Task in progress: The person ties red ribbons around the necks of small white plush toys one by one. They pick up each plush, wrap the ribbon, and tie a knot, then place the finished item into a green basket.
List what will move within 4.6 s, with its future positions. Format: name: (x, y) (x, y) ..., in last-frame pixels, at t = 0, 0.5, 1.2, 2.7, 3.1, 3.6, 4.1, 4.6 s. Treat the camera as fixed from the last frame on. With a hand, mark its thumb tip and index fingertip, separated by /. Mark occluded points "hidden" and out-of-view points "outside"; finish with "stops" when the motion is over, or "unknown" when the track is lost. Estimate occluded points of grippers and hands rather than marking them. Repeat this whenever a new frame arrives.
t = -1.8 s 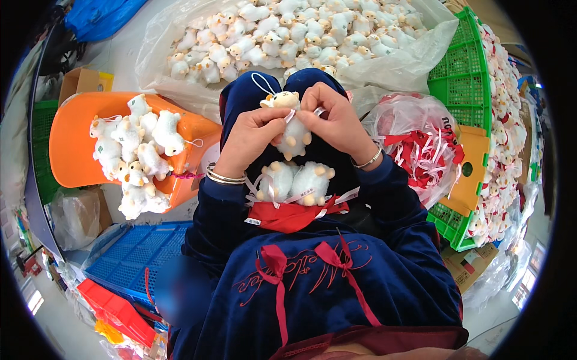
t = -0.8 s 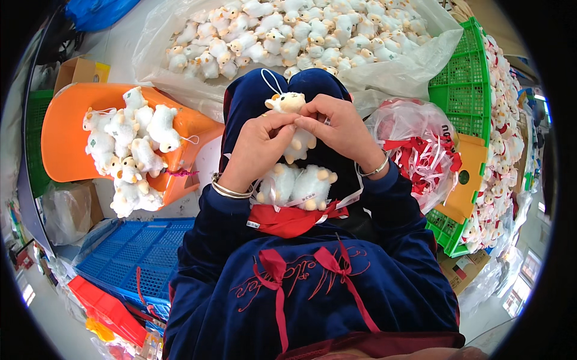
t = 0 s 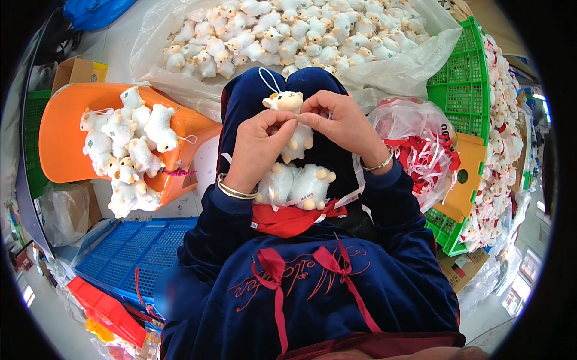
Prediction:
white plush sheep with hanging loop: (295, 128) (296, 128) (297, 127) (298, 128) (300, 143) (298, 132) stops
red cape with pale pink ribbon ties: (297, 116) (302, 115) (302, 114) (305, 120) stops
right hand: (302, 118)/(306, 114) (307, 113)/(308, 113) (305, 112)/(308, 114) (321, 121)/(324, 120) (292, 122)/(293, 119) (338, 161)/(346, 158) (314, 132)/(315, 128) (320, 122)/(317, 123)

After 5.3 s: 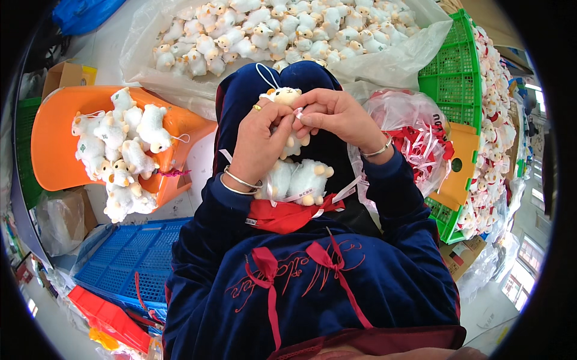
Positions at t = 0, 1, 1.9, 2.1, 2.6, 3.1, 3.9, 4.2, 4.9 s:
right hand: (304, 116)/(292, 108) (303, 119)/(300, 112) (303, 107)/(302, 108) (299, 111)/(300, 109) (299, 102)/(305, 103) (298, 108)/(298, 106) (302, 116)/(303, 110) stops

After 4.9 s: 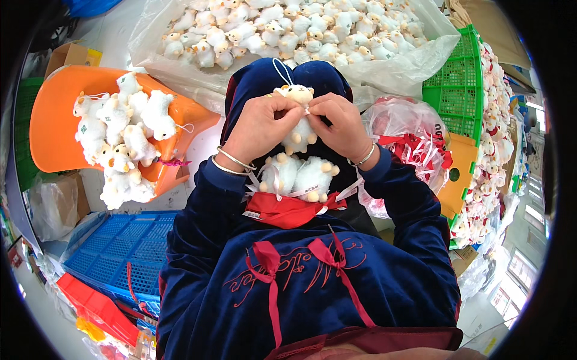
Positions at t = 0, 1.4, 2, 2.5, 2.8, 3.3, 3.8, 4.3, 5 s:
right hand: (308, 116)/(315, 113) (312, 115)/(315, 111) (312, 117)/(314, 110) (314, 112)/(314, 104) (314, 111)/(315, 107) (317, 105)/(313, 98) (314, 107)/(308, 101) (314, 100)/(318, 100) (310, 98)/(314, 100)

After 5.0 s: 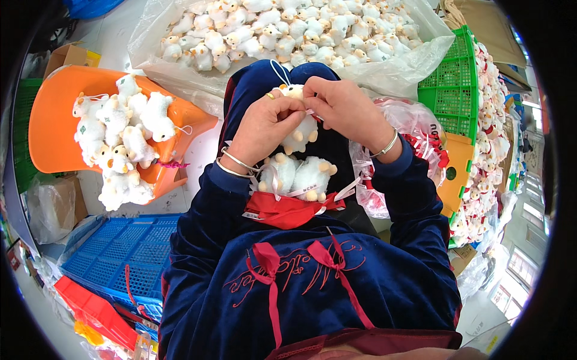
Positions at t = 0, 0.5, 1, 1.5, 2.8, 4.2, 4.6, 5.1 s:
right hand: (307, 99)/(311, 101) (306, 110)/(307, 108) (308, 116)/(309, 113) (307, 116)/(311, 112) (304, 115)/(310, 110) (302, 115)/(309, 108) (302, 115)/(308, 108) (307, 115)/(312, 109)

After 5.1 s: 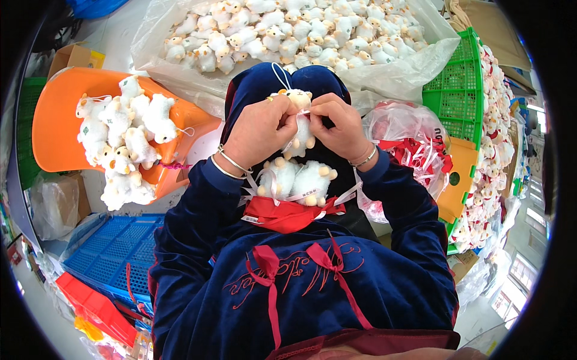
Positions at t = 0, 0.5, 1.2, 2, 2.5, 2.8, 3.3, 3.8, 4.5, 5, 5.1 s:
left hand: (294, 120)/(289, 115) (292, 121)/(286, 117) (290, 120)/(286, 115) (295, 114)/(280, 122) (291, 123)/(278, 121) (285, 135)/(276, 130) (280, 134)/(280, 145) (280, 107)/(274, 109) (287, 115)/(282, 119) (297, 113)/(278, 120) (299, 114)/(278, 120)
right hand: (308, 119)/(312, 113) (312, 121)/(317, 118) (310, 121)/(315, 118) (317, 108)/(314, 118) (311, 115)/(311, 112) (309, 120)/(307, 112) (306, 109)/(307, 114) (309, 110)/(310, 116) (305, 107)/(306, 114) (314, 111)/(308, 112) (310, 112)/(306, 112)

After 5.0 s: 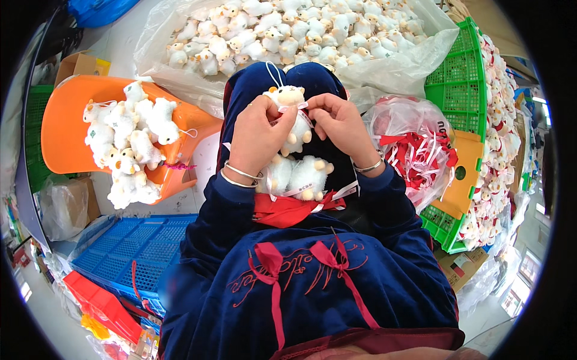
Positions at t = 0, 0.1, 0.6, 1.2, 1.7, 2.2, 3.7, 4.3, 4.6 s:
white plush sheep with hanging loop: (294, 121) (295, 122) (297, 123) (296, 123) (293, 121) (293, 121) (357, 101) hidden hidden
red cape with pale pink ribbon ties: (295, 107) (296, 107) (294, 109) (291, 110) (289, 112) (293, 110) (362, 99) hidden hidden
left hand: (292, 111)/(274, 118) (294, 111)/(274, 118) (294, 113)/(276, 118) (294, 113)/(276, 116) (291, 129)/(275, 124) (284, 112)/(274, 121) (280, 123)/(282, 94) (274, 121)/(280, 115) (264, 120)/(270, 117)
right hand: (309, 107)/(304, 109) (305, 109)/(302, 109) (301, 109)/(303, 110) (302, 111)/(305, 107) (316, 100)/(309, 108) (312, 106)/(305, 109) (363, 102)/(355, 86) (279, 192)/(283, 160) (290, 201)/(289, 167)

